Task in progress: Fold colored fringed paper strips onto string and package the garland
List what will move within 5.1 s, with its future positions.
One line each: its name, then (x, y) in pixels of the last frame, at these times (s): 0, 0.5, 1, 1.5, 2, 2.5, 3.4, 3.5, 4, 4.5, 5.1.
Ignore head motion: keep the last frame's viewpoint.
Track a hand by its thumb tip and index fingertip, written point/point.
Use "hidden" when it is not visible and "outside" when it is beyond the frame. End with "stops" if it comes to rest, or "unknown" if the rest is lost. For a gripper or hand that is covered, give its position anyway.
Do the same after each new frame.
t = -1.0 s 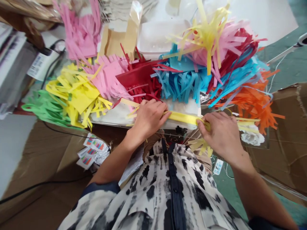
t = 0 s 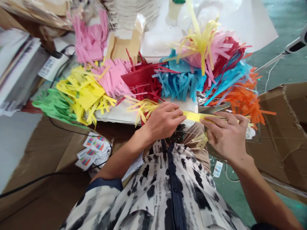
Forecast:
yellow fringed paper strip: (192, 116) (187, 115) (184, 113) (186, 113) (182, 113) (186, 113) (185, 114) (184, 113) (177, 111) (179, 108) (158, 120)
left hand: (177, 118)/(178, 120) (182, 117)/(179, 116) (175, 110)/(170, 110) (177, 111)/(178, 109) (162, 110)/(165, 113) (181, 112)/(179, 112) (178, 113)/(182, 114) (172, 112)/(177, 113) (173, 111)/(169, 113) (178, 110)/(176, 112) (163, 102)/(162, 103)
right hand: (207, 126)/(201, 123) (193, 119)/(192, 118) (196, 115)/(197, 117) (195, 115)/(193, 113) (206, 122)/(202, 119) (192, 115)/(192, 115) (195, 117)/(188, 115) (199, 118)/(192, 116) (188, 111)/(184, 116) (188, 104)/(185, 109) (161, 89)/(161, 95)

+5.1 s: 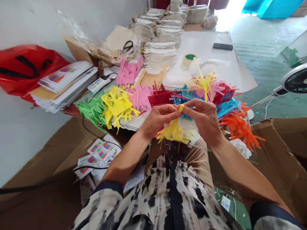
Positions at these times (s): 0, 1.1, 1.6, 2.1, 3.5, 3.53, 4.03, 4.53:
yellow fringed paper strip: (177, 127) (154, 128) (153, 133) (160, 137) (176, 135) (176, 135) (178, 132) (180, 131)
left hand: (183, 114)/(180, 116) (155, 110)/(153, 114) (154, 117)/(150, 117) (165, 120)/(164, 120) (183, 127)/(181, 127) (183, 126)/(181, 127) (184, 127)/(183, 130) (186, 128)/(182, 126)
right hand: (180, 108)/(180, 111) (175, 87)/(175, 83) (175, 78)/(177, 76) (173, 110)/(170, 109) (184, 124)/(183, 127) (184, 123)/(183, 127) (187, 125)/(186, 127) (190, 123)/(190, 126)

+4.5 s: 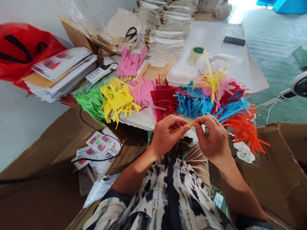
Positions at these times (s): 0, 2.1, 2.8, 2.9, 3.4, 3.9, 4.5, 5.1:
yellow fringed paper strip: (183, 130) (207, 81) stops
light green fringed paper strip: hidden hidden (92, 101) (92, 101) (93, 98) (93, 99) (80, 83) (113, 82)
left hand: (191, 128)/(187, 126) (76, 105)/(77, 104) (80, 98)/(82, 99) (81, 96)/(83, 97) (78, 90)/(78, 89) (80, 91)/(83, 91) (82, 93)/(77, 91) (65, 92)/(69, 95)
right hand: (196, 124)/(195, 126) (180, 93)/(177, 92) (113, 97)/(109, 99) (106, 94)/(102, 96) (91, 91)/(95, 93) (87, 91)/(89, 93) (74, 70)/(74, 72) unknown

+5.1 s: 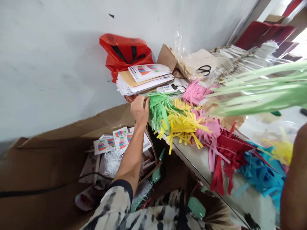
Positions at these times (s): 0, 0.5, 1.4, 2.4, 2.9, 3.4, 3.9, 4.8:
light green fringed paper strip: (215, 121) outside outside (255, 214) (259, 214) (259, 220) (253, 225) (260, 223)
left hand: (148, 98)/(147, 100) (156, 117)/(158, 104) outside (248, 222)/(265, 224) (254, 224)/(265, 224) (254, 226)/(261, 224) outside outside/(263, 229)

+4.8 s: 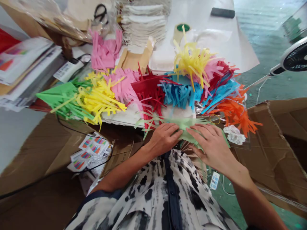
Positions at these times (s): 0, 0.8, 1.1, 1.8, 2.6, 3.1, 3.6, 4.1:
light green fringed paper strip: (185, 129) (181, 125) (182, 124) (191, 125) (180, 125) (187, 125) (188, 125) (183, 126)
left hand: (180, 138)/(182, 132) (174, 121)/(169, 125) (174, 122)/(168, 124) (180, 128)/(186, 127) (143, 118)/(149, 121) (180, 142)/(187, 132) (177, 136)/(186, 128) (177, 132)/(178, 131)
right hand: (194, 144)/(187, 132) (191, 124)/(193, 125) (192, 124)/(193, 126) (221, 127)/(217, 118) (194, 137)/(189, 132) (193, 138)/(188, 132) (194, 135)/(190, 128) (188, 135)/(187, 131)

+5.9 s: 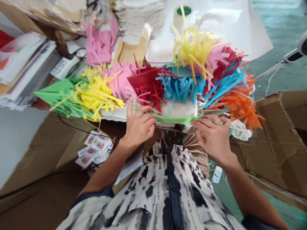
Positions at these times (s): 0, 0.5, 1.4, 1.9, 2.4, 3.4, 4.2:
light green fringed paper strip: (177, 120) (184, 120) (181, 118) (179, 118) (184, 118) (183, 121) (169, 144)
left hand: (153, 121)/(158, 125) (178, 122)/(178, 122) (173, 116)/(170, 116) (159, 116)/(165, 118) (178, 119)/(179, 119) (178, 126)/(181, 121) (183, 136)/(184, 132)
right hand: (197, 127)/(192, 125) (191, 124)/(189, 122) (192, 116)/(195, 115) (199, 122)/(194, 121) (190, 120)/(188, 119) (189, 123)/(185, 120) (190, 125)/(186, 128)

